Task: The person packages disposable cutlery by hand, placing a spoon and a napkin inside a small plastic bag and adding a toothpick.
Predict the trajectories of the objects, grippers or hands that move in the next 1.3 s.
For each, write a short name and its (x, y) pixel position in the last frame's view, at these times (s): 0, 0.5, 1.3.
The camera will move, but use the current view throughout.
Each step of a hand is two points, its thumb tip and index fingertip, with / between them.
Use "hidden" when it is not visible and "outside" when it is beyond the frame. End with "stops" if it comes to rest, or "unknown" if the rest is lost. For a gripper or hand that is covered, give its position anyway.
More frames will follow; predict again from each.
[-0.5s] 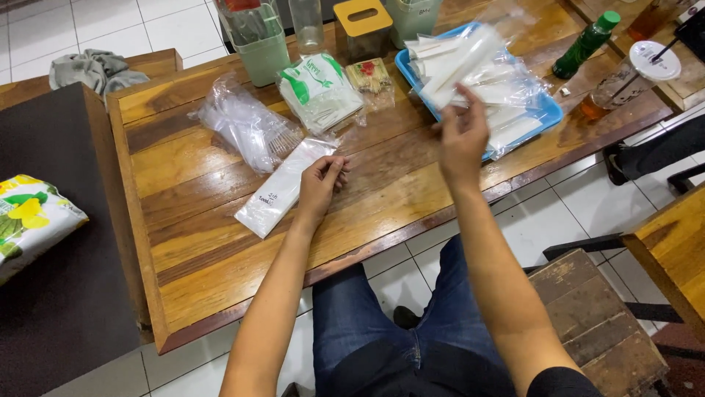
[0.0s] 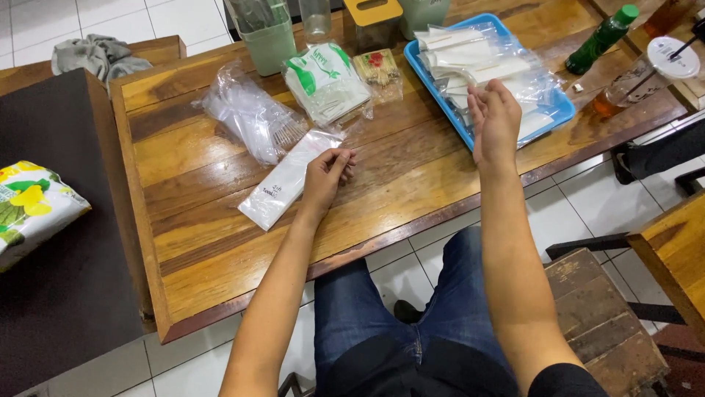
right hand: (482, 94)/(494, 81) (468, 112)/(482, 94) (355, 174)/(353, 180)

